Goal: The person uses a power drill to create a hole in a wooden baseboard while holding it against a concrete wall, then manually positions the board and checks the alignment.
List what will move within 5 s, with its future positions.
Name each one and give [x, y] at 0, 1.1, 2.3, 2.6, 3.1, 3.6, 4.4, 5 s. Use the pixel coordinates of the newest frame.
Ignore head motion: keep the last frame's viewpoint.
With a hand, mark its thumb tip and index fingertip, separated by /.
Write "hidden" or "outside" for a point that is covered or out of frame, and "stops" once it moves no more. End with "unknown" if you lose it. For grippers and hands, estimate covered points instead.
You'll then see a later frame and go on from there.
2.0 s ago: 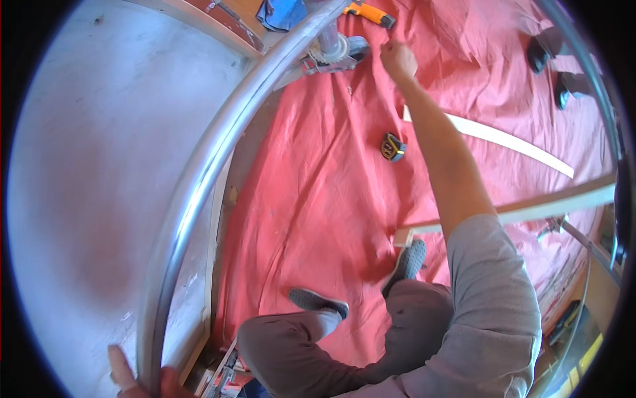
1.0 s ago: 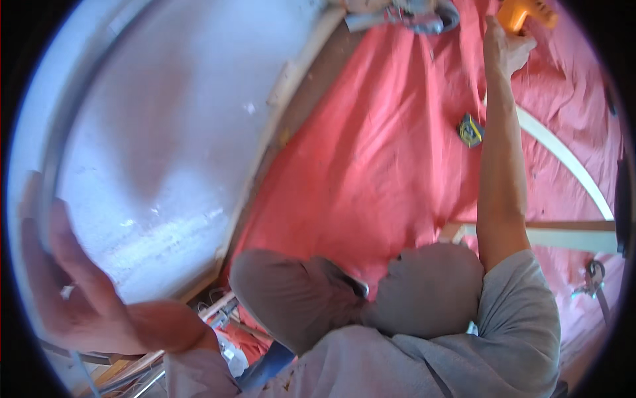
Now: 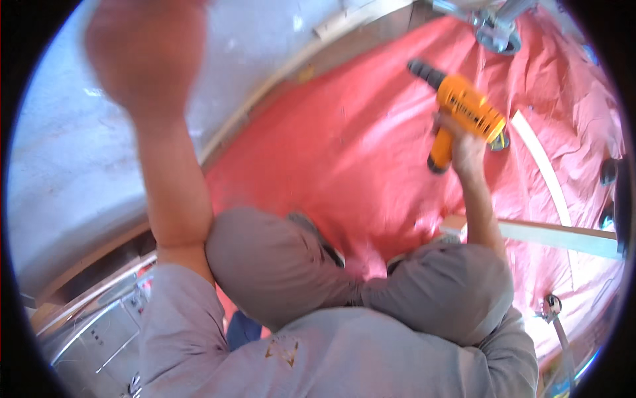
orange cordless power drill: [463, 107] [437, 118] [397, 65] [394, 63] [394, 62] [394, 66] [404, 69] [410, 67]
right hand: [442, 118]/[443, 113] [420, 127]/[421, 120] [378, 58]/[380, 58] [376, 58]/[377, 56] [376, 58]/[377, 56] [383, 55]/[378, 60] [387, 60]/[385, 62] [394, 60]/[389, 68]

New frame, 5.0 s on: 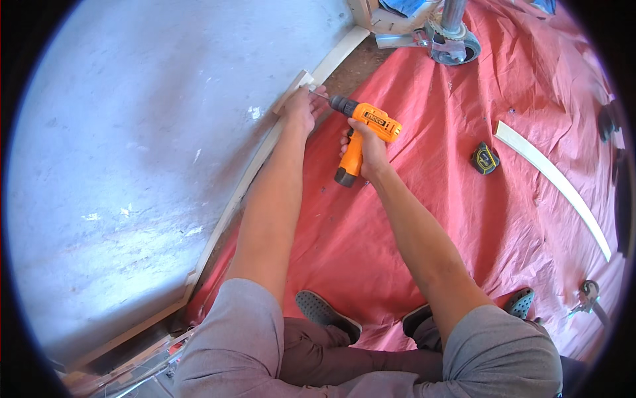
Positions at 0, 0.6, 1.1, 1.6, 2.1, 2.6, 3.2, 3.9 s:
orange cordless power drill: [370, 124] [347, 140] [341, 141] [343, 144] [345, 147] [349, 147] [350, 148] [367, 158]
left hand: [309, 87]/[315, 88] [293, 142]/[300, 144] [303, 155]/[311, 155] [307, 154]/[314, 154] [295, 130]/[300, 130] [290, 107]/[295, 107] [292, 105]/[298, 104] [312, 124]/[315, 127]
right hand: [352, 122]/[350, 131] [329, 137]/[329, 141] [324, 136]/[323, 143] [324, 137]/[322, 145] [327, 140]/[327, 148] [331, 143]/[332, 149] [334, 143]/[332, 150] [355, 148]/[349, 154]

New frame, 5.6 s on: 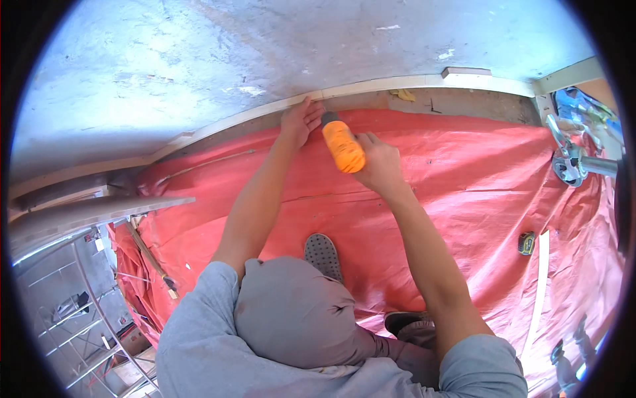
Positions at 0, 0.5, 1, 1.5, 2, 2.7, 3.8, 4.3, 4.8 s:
orange cordless power drill: [344, 147] [320, 172] [319, 171] [330, 170] [337, 167] [335, 170] [321, 169] stops
left hand: [304, 98]/[310, 102] [316, 115]/[320, 118] [318, 115]/[321, 117] [330, 113]/[333, 116] [338, 108]/[338, 107] [327, 113]/[326, 113] [320, 111]/[319, 113] [321, 110]/[320, 110] [320, 113]/[321, 122]
right hand: [347, 153]/[354, 144] [338, 170]/[331, 151] [339, 172]/[333, 151] [348, 174]/[343, 150] [354, 172]/[351, 145] [351, 170]/[345, 148] [341, 170]/[337, 152] [343, 173]/[341, 155] [344, 169]/[328, 156]

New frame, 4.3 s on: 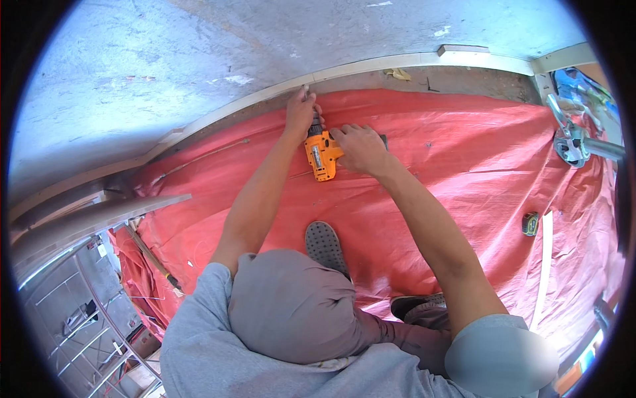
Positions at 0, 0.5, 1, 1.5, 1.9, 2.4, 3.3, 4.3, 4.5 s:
orange cordless power drill: [323, 153] [323, 154] [322, 153] [319, 155] [322, 157] [321, 161] [322, 166] [345, 183] [354, 185]
left hand: [315, 94]/[315, 94] [315, 96]/[317, 106] [318, 98]/[317, 104] [315, 94]/[313, 101] [302, 89]/[309, 92] [302, 85]/[312, 90] [305, 90]/[313, 95] [343, 93]/[347, 100] [365, 86]/[358, 86]
right hand: [343, 158]/[340, 138] [343, 153]/[325, 140] [341, 150]/[338, 137] [339, 152]/[337, 144] [340, 159]/[337, 146] [339, 166]/[338, 149] [341, 167]/[338, 154] [361, 190]/[361, 171] [370, 193]/[373, 174]

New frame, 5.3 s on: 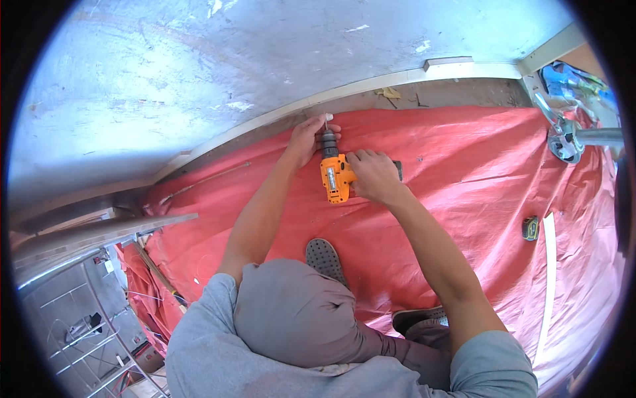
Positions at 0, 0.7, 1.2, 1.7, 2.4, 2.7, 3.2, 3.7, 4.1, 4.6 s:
orange cordless power drill: [338, 175] [336, 169] [333, 171] [337, 171] [339, 173] [336, 175] [337, 179] [338, 181] [336, 190] [414, 168]
left hand: [322, 116]/[329, 119] [323, 111]/[328, 113] [321, 105]/[326, 109] [323, 104]/[329, 106] [317, 101]/[324, 101] [315, 103]/[321, 101] [313, 101]/[318, 98] [309, 102]/[319, 103] [320, 110]/[334, 110] [378, 92]/[395, 96]
right hand: [356, 181]/[355, 163] [356, 169]/[353, 158] [352, 173]/[349, 161] [355, 170]/[352, 160] [352, 174]/[349, 164] [353, 176]/[351, 166] [354, 180]/[351, 169] [354, 180]/[350, 167] [354, 199]/[355, 178] [392, 175]/[399, 163]

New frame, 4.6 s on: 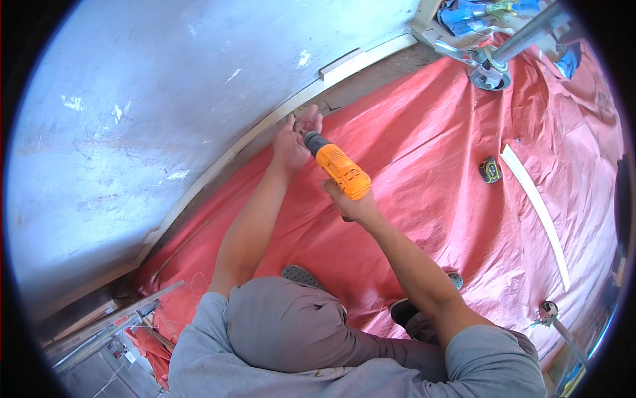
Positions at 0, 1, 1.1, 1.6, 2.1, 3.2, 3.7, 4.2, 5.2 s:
orange cordless power drill: [340, 169] [403, 160] [407, 160] [432, 148] [428, 150] [432, 150] [400, 139] [388, 133] [386, 129]
left hand: [288, 115]/[305, 112] [296, 92]/[301, 93] [298, 94]/[301, 94] [301, 100]/[306, 100] [302, 98]/[310, 99] [295, 98]/[309, 97] [289, 92]/[297, 93] stops
right hand: [321, 185]/[325, 171] [381, 172]/[380, 165] [384, 171]/[383, 164] [405, 155]/[403, 130] [403, 157]/[400, 131] [402, 157]/[398, 144] [375, 145]/[376, 143] [365, 138]/[364, 127] [362, 133]/[364, 127]

